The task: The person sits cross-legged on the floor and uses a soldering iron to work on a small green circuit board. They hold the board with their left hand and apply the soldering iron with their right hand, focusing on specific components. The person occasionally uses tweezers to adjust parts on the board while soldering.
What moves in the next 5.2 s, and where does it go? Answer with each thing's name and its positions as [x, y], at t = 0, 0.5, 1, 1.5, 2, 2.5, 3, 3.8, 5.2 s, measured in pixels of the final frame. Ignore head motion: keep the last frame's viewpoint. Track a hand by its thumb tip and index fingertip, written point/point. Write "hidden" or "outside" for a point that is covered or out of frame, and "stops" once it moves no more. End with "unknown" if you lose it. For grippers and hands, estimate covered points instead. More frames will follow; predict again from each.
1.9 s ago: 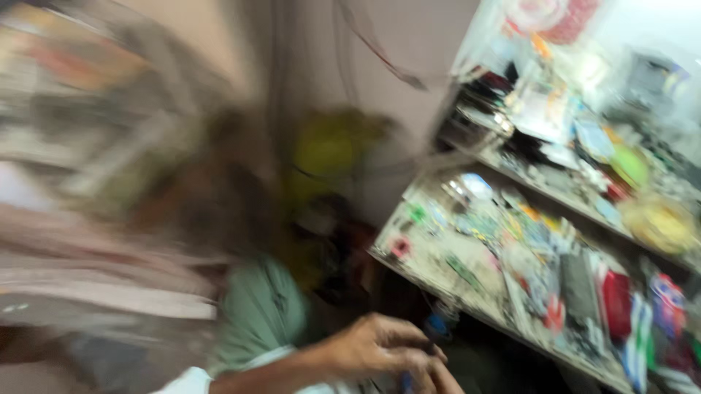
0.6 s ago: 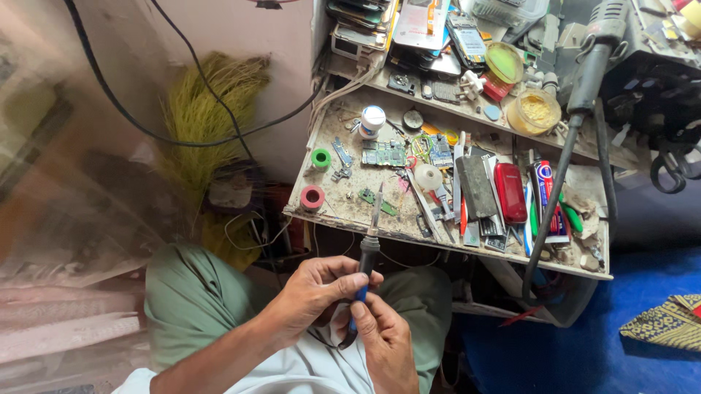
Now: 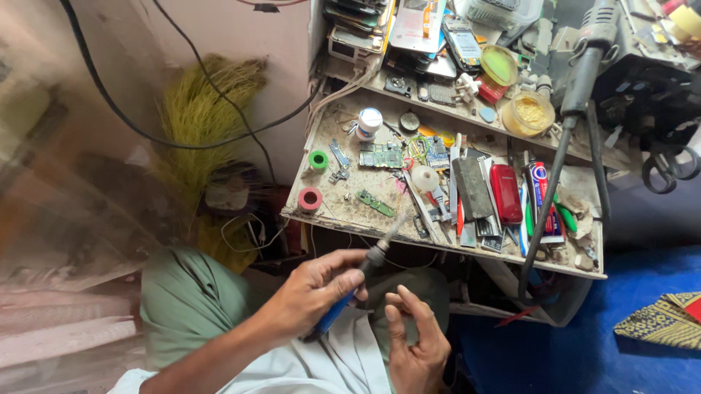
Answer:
blue-handled soldering iron: [358, 276] [379, 300] [449, 309] [422, 304] [440, 301] [456, 319] [453, 321] [443, 321] [439, 278]
small narrow green circuit board: [375, 202] [375, 202] [375, 202] [375, 202] [375, 202] [373, 207] [371, 212] [359, 208] [359, 205]
left hand: [358, 276]/[369, 262] [377, 306]/[364, 290] [347, 277]/[341, 260] [326, 274]/[324, 265] [337, 247]/[336, 229] [374, 215]/[375, 210] [362, 219]/[351, 206] [349, 226]/[348, 215] [343, 220]/[346, 206]
right hand: [388, 309]/[400, 288] [373, 307]/[385, 290] [438, 321]/[449, 308] [417, 311]/[420, 292] [441, 316]/[445, 296] [460, 338]/[462, 319] [456, 344]/[460, 322] [450, 341]/[452, 318] [448, 279]/[440, 267]

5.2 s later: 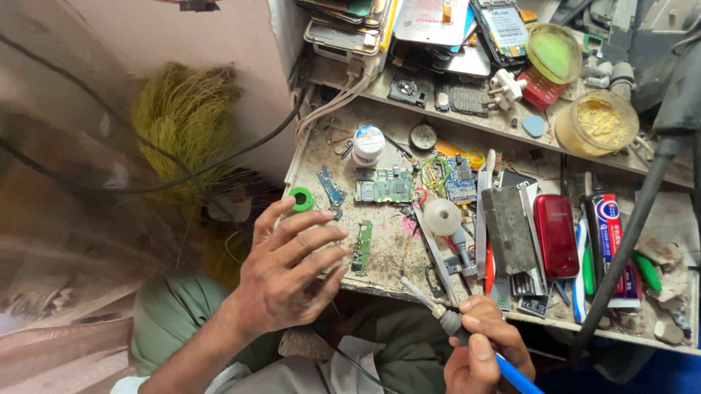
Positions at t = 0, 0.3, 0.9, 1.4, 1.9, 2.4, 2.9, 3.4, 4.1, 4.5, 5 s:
blue-handled soldering iron: [469, 339] [463, 340] [449, 330] [446, 326] [444, 325] [447, 326] [454, 332] [452, 335] stops
left hand: [342, 264]/[344, 252] [347, 276]/[344, 272] [349, 278]/[354, 268] [351, 276]/[356, 266] [350, 276]/[355, 266] [351, 276]/[356, 264] [351, 273]/[351, 267] stops
right hand: [481, 342]/[471, 323] [473, 339]/[472, 326] [451, 330]/[453, 318] [446, 323]/[447, 311] [445, 321]/[447, 310] [449, 323]/[449, 312] [458, 328]/[457, 315] [452, 332]/[451, 323] [445, 332]/[446, 320] stops

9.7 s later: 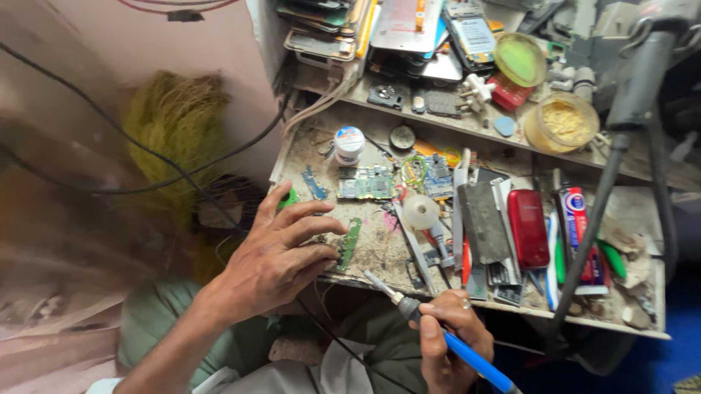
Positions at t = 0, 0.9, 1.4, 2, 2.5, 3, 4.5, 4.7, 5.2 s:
blue-handled soldering iron: [429, 324] [438, 322] [436, 319] [436, 318] [434, 311] [429, 307] stops
right hand: [425, 318]/[428, 307] [432, 314]/[432, 300] [433, 313]/[432, 299] [433, 312]/[433, 297] [422, 303]/[430, 289] [418, 300]/[426, 284] [416, 296]/[425, 282] stops

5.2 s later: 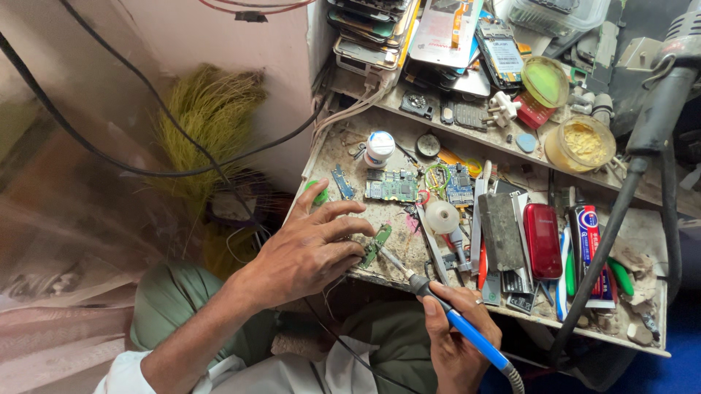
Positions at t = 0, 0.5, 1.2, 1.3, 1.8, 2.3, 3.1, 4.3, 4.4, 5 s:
left hand: [356, 265]/[361, 255] [357, 264]/[362, 254] [357, 264]/[361, 255] [357, 265]/[361, 255] [357, 264]/[362, 254] [359, 265]/[362, 255] [357, 265]/[362, 255] [359, 260]/[362, 249] [358, 259]/[365, 244] [364, 244]/[380, 225]
right hand: [427, 297]/[436, 284] [427, 295]/[436, 283] [424, 296]/[434, 283] [425, 297]/[435, 284] [428, 296]/[436, 282] [431, 296]/[439, 282] [431, 294]/[439, 280] [433, 290]/[440, 278] [434, 291]/[439, 278] [442, 293]/[446, 283]

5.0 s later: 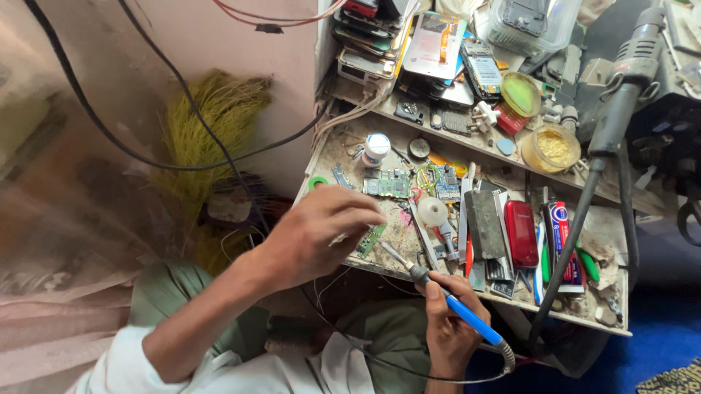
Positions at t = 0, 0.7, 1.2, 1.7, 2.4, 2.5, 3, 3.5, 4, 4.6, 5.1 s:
blue-handled soldering iron: [441, 294] [448, 298] [447, 295] [447, 278] [412, 230] [416, 233] [453, 243] [453, 243] [447, 242] [441, 242] [449, 241]
metal tweezers: [424, 234] [461, 244] [325, 179] [337, 260] [324, 204] [348, 197] [383, 213] [370, 197] stops
left hand: [362, 234]/[378, 216] [450, 231]/[445, 220] [331, 192]/[329, 162] [344, 261]/[346, 243] [314, 227]/[324, 204] [329, 215]/[343, 195] [369, 196]/[369, 194] [342, 224]/[341, 224] [389, 236]/[385, 231] [393, 239]/[393, 236] [393, 239]/[391, 235]
right hand: [431, 283]/[435, 274] [439, 284]/[439, 277] [438, 282]/[439, 277] [425, 262]/[429, 244] [389, 242]/[397, 223] [388, 242]/[402, 224] [418, 237]/[435, 231] [419, 236]/[433, 231] [407, 241]/[425, 236] [400, 244]/[420, 234] [400, 243]/[427, 232]

